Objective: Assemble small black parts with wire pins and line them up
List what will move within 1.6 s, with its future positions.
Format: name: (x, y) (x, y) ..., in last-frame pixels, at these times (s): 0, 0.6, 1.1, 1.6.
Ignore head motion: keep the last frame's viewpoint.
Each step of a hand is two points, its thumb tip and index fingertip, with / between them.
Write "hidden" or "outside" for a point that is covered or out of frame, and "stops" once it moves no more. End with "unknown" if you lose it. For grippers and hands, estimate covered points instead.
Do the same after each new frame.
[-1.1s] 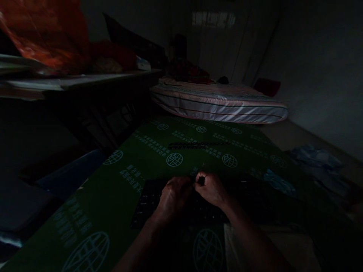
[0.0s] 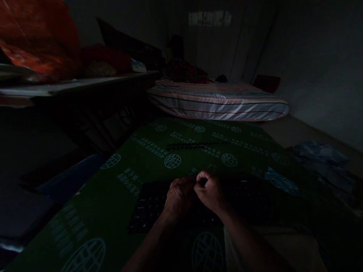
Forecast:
black wire keycap puller: (202, 181) (207, 179) (206, 184) (202, 193)
small black keycap: (193, 188) (192, 188) (192, 186) (188, 183)
left hand: (195, 191)/(200, 189) (193, 191)/(197, 189) (192, 189)/(192, 185) (190, 188)/(186, 184)
right hand: (199, 185)/(197, 182) (194, 181)/(192, 182) (195, 176)/(190, 178) (190, 189)/(184, 184)

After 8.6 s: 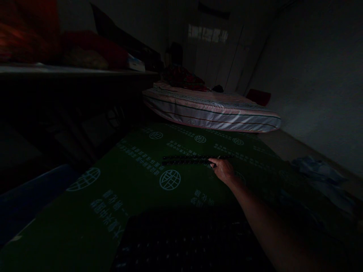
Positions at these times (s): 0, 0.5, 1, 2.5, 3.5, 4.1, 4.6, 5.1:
black wire keycap puller: (220, 167) (229, 170) (250, 193) (225, 216) (221, 213) (223, 214) (228, 212) (229, 212)
right hand: (212, 165)/(208, 160) (219, 162)/(217, 159) (233, 193)/(236, 191) (211, 221)/(216, 223) (215, 219)/(212, 215) (216, 219)/(215, 216) (214, 213)/(213, 215) (213, 213)/(210, 214)

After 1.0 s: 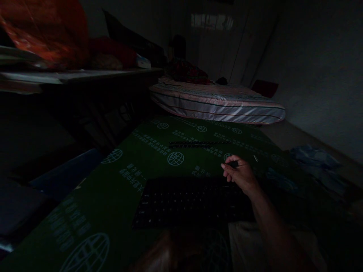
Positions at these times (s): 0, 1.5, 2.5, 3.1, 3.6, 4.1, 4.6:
black wire keycap puller: (234, 164) (214, 180) (212, 178) (213, 179) (216, 176) (217, 176) (216, 179)
left hand: (199, 261)/(205, 242) (186, 191)/(189, 188) (202, 188)/(207, 188) (202, 187)/(208, 186) (201, 183)/(205, 186) (200, 184)/(205, 182) (201, 182)/(198, 179)
right hand: (221, 164)/(225, 164) (203, 183)/(207, 185) (207, 182)/(205, 180) (208, 182)/(207, 180) (205, 177)/(205, 179) (204, 176)/(203, 179) (212, 168)/(205, 162)

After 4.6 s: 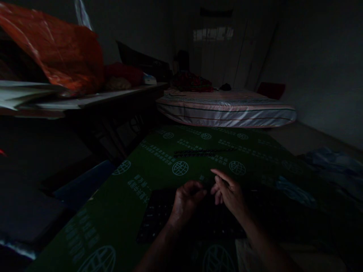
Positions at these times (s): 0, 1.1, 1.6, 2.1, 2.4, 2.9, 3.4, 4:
black wire keycap puller: (222, 190) (228, 161) (225, 156) stops
small black keycap: (205, 190) (220, 157) (217, 154) stops
left hand: (206, 193)/(203, 190) (204, 192)/(207, 193) (204, 195)/(207, 197) stops
right hand: (216, 178)/(210, 172) (220, 162)/(217, 158) (218, 157)/(216, 155) stops

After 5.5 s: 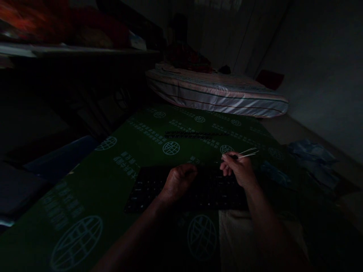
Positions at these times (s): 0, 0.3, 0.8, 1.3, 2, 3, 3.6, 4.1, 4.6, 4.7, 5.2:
black wire keycap puller: (234, 158) (224, 164) (215, 169) (213, 169) (207, 168) (214, 165) (217, 165) (211, 172) (208, 175) (208, 175) (223, 148)
small black keycap: hidden hidden hidden hidden hidden (205, 169) (202, 169) (198, 165) (195, 167) (195, 167) (215, 144)
left hand: (194, 174)/(198, 175) (194, 174)/(198, 175) (195, 174)/(198, 176) (195, 175)/(199, 176) (198, 177)/(203, 172) (200, 174)/(206, 172) (199, 173)/(201, 168) (197, 169)/(194, 168) (196, 169)/(195, 171) (196, 169)/(195, 171) (196, 173)/(199, 173)
right hand: (223, 155)/(222, 159) (212, 163)/(214, 170) (205, 171)/(207, 176) (202, 172)/(205, 176) (203, 171)/(201, 169) (205, 168)/(206, 168) (206, 162)/(203, 164) (202, 167)/(196, 163) (197, 173)/(192, 168) (196, 174)/(191, 169) (216, 148)/(213, 144)

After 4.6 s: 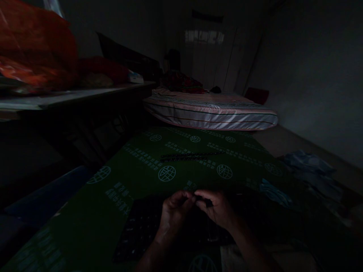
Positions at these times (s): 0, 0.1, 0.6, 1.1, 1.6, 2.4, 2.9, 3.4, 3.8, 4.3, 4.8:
black wire keycap puller: (208, 204) (208, 204) (222, 168) (218, 162) (218, 162) (217, 162) (217, 162) (217, 162) (217, 162) (217, 162) (224, 164)
small black keycap: (193, 196) (194, 196) (214, 165) (211, 160) stops
left hand: (195, 199)/(194, 201) (194, 199)/(194, 202) (196, 203)/(199, 202) (197, 205)/(200, 207) stops
right hand: (196, 203)/(191, 197) (196, 204)/(190, 198) (214, 169)/(211, 165) (211, 162)/(209, 160) (210, 161)/(208, 158) (210, 161)/(208, 157) (210, 161)/(208, 157) (210, 161)/(208, 157) (210, 161)/(208, 157) (210, 161)/(208, 157) (215, 158)/(214, 155)

